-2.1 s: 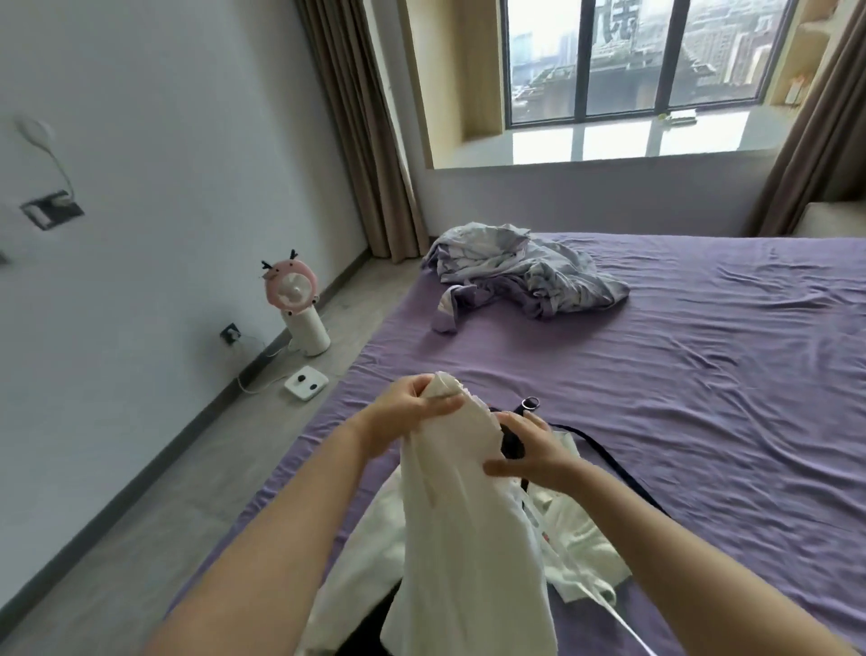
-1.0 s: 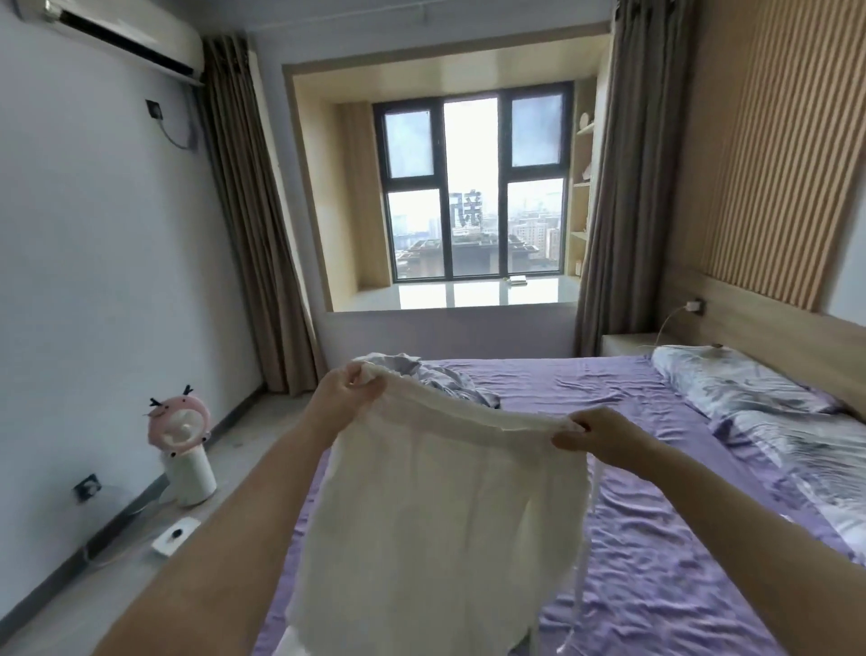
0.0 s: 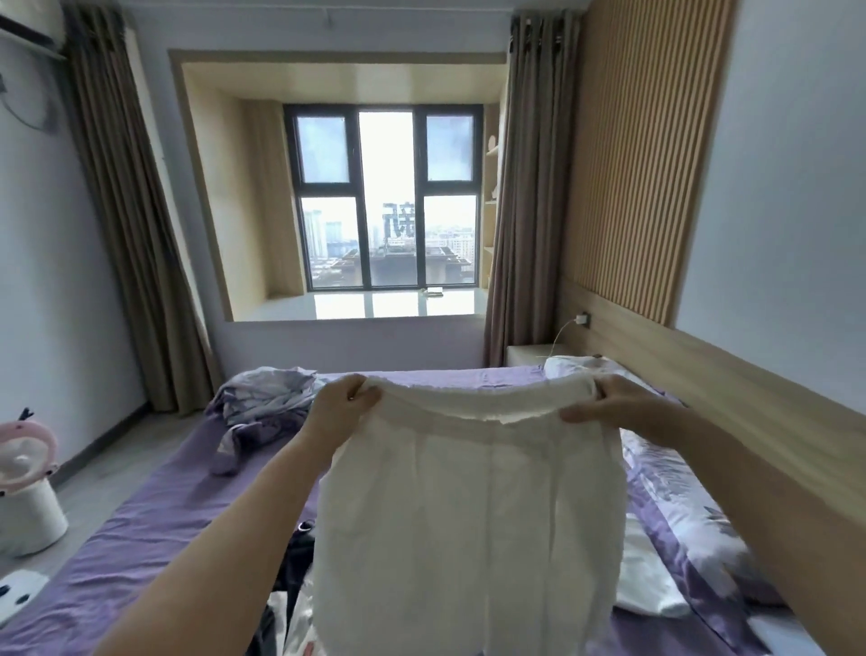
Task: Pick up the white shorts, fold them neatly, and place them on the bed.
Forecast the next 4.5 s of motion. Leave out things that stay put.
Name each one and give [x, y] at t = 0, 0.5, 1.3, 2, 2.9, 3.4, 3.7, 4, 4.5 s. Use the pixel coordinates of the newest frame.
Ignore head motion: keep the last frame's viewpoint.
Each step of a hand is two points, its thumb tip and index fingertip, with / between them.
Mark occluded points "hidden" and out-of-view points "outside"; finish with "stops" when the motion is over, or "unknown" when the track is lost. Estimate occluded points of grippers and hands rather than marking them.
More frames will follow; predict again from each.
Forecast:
white drawstring shorts: [471, 527] [552, 481] [541, 478] [530, 491] [510, 487] outside outside outside outside
left hand: [376, 391]/[364, 404] [469, 393]/[433, 390] [456, 378]/[442, 385] [509, 370]/[519, 396] [462, 384]/[457, 391] [461, 564]/[446, 576] [453, 616]/[426, 642] [438, 630]/[435, 640] [436, 578]/[431, 577]
right hand: [559, 413]/[556, 401] [586, 391]/[592, 389] [576, 365]/[579, 377] [524, 384]/[527, 377] [520, 408]/[520, 406] [517, 573]/[525, 578] [497, 604]/[505, 632] [486, 628]/[489, 631] [485, 574]/[487, 570]

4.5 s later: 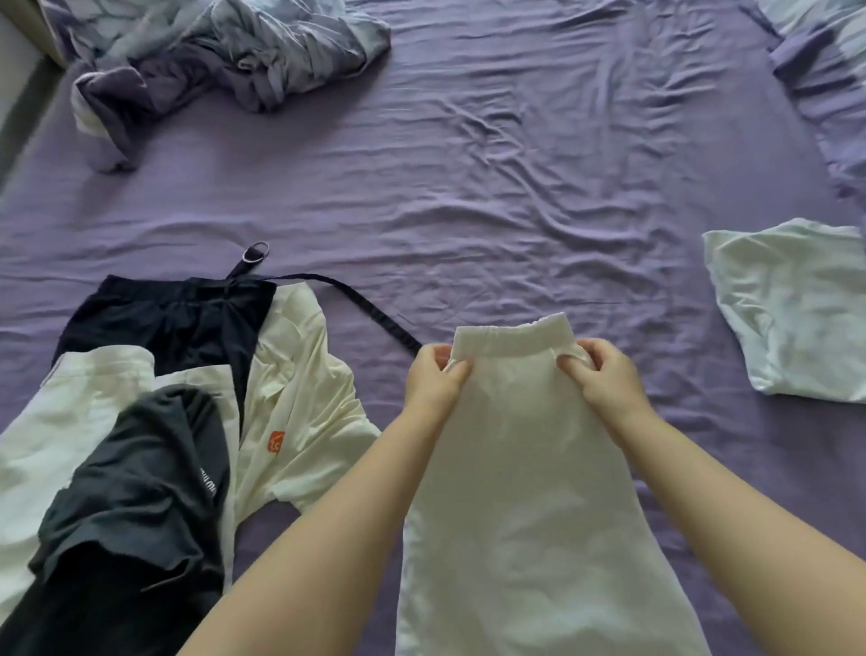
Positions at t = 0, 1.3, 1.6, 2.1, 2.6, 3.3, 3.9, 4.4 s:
white drawstring shorts: [525, 500] [540, 530] [546, 527] [550, 524] [531, 514] [530, 518] [540, 526] [533, 528]
left hand: [468, 363]/[459, 353] [669, 652]/[661, 637] [609, 596]/[618, 601] [603, 590]/[613, 600] [559, 631]/[561, 574] [442, 585]/[404, 578] [423, 593]/[418, 613] [437, 618]/[427, 598]
right hand: [558, 357]/[562, 347] outside/[694, 647] [691, 649]/[688, 634] [688, 611]/[670, 580] [695, 587]/[710, 584] [685, 607]/[698, 566] [704, 616]/[726, 574] [681, 632]/[686, 627]

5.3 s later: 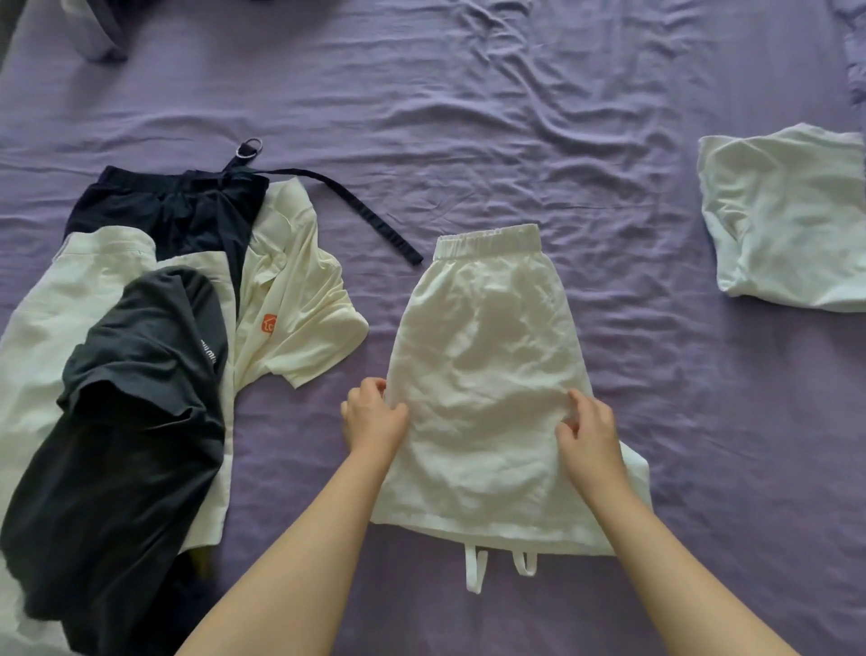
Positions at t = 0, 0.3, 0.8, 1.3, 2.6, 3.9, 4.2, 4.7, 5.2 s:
white drawstring shorts: [490, 399] [476, 388] [470, 360] [485, 376] [497, 475] [667, 553] outside outside outside
left hand: [398, 402]/[383, 388] [417, 341]/[405, 334] [461, 265]/[456, 270] [470, 271]/[451, 268] [427, 414]/[368, 395] [523, 468]/[504, 430] [775, 524]/[720, 490] outside outside
right hand: [564, 422]/[567, 387] [496, 387]/[489, 341] [482, 324]/[488, 280] [542, 273]/[559, 254] [536, 462]/[589, 421] [734, 488]/[744, 482] outside outside outside

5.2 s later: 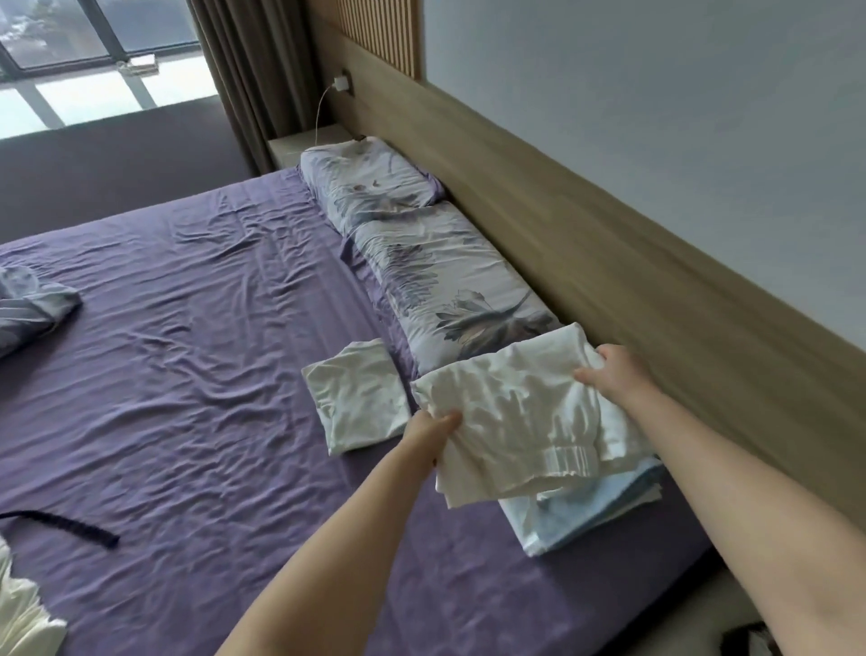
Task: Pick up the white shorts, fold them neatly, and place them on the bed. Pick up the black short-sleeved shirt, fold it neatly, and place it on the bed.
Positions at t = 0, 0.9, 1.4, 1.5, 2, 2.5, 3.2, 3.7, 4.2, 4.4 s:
white drawstring shorts: [525, 417] [574, 430] [571, 428] [571, 430] [571, 457] hidden hidden hidden hidden hidden
left hand: [458, 415]/[452, 416] [521, 463]/[504, 468] [532, 474]/[530, 453] [523, 472]/[518, 456] [380, 562]/[377, 554] outside outside outside outside outside
right hand: [571, 375]/[591, 378] [607, 404]/[610, 393] [568, 448]/[568, 426] [560, 439]/[556, 423] [412, 528]/[410, 513] outside outside outside outside outside

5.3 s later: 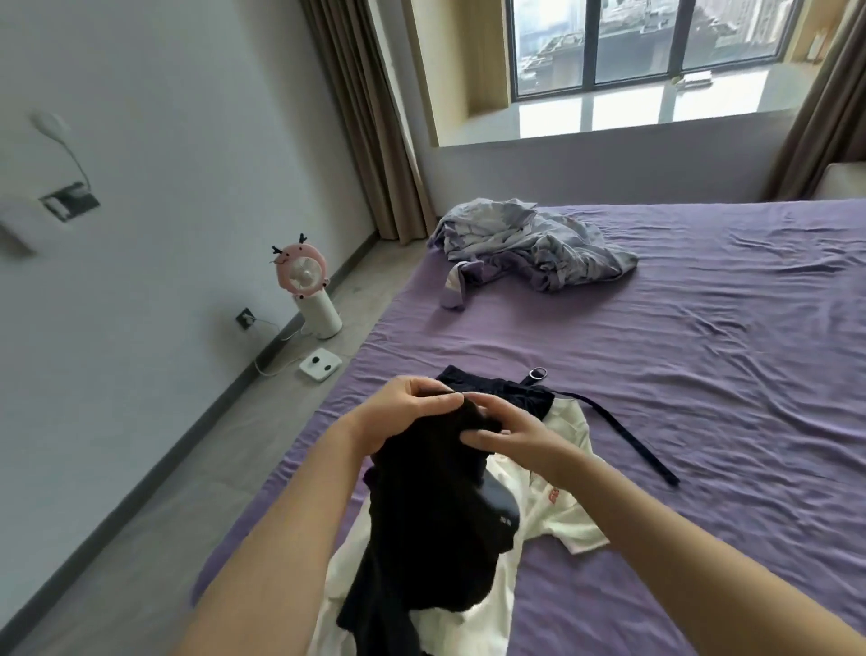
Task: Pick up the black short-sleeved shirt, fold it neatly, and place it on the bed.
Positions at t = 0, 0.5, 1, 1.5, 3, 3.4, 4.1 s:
black short-sleeved shirt: [430, 514] [481, 513] [569, 652] outside hidden hidden hidden
left hand: [462, 399]/[466, 408] [389, 352]/[389, 355] [528, 371]/[527, 380] [508, 366]/[513, 366] outside outside unknown
right hand: [461, 441]/[455, 407] [464, 367]/[477, 373] [547, 433]/[572, 438] outside unknown

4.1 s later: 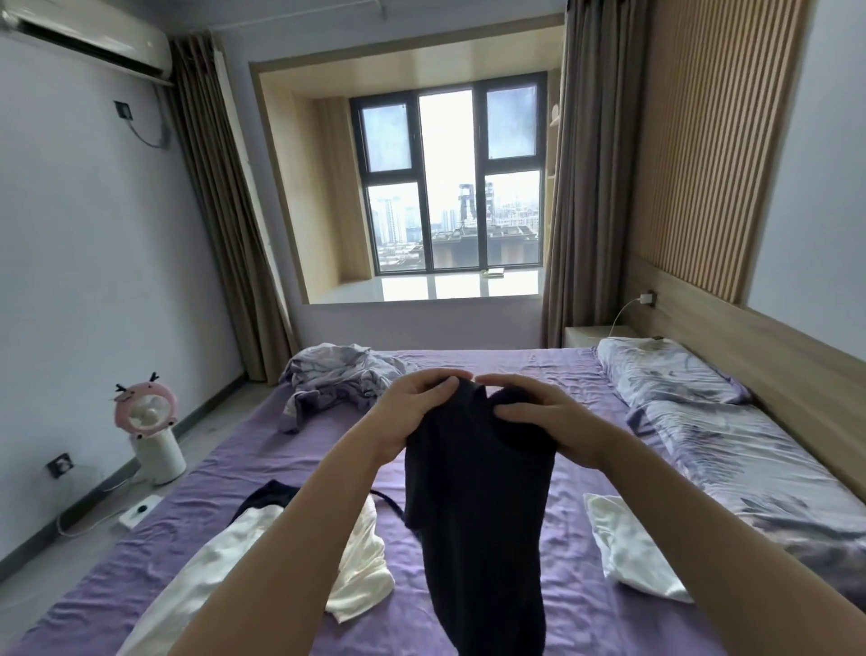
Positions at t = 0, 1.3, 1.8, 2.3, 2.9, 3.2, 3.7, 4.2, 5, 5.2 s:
black short-sleeved shirt: [480, 514] [461, 545] [473, 654] [483, 615] [508, 628] [511, 631] [503, 634] [487, 619] [464, 616] [481, 628]
left hand: [457, 381]/[473, 379] [376, 450]/[378, 451] [415, 580]/[413, 585] [429, 530]/[428, 533] [529, 566]/[550, 545] [555, 564]/[554, 566] [495, 574]/[495, 560] [418, 567]/[409, 550] [388, 576]/[386, 583] [407, 594]/[393, 597]
right hand: [494, 410]/[475, 386] [538, 445]/[543, 456] [557, 597]/[560, 598] [544, 538]/[545, 538] [564, 585]/[573, 588] [582, 592]/[586, 587] [536, 591]/[535, 576] [436, 553]/[431, 538] [417, 559]/[412, 549] [427, 596]/[429, 571]

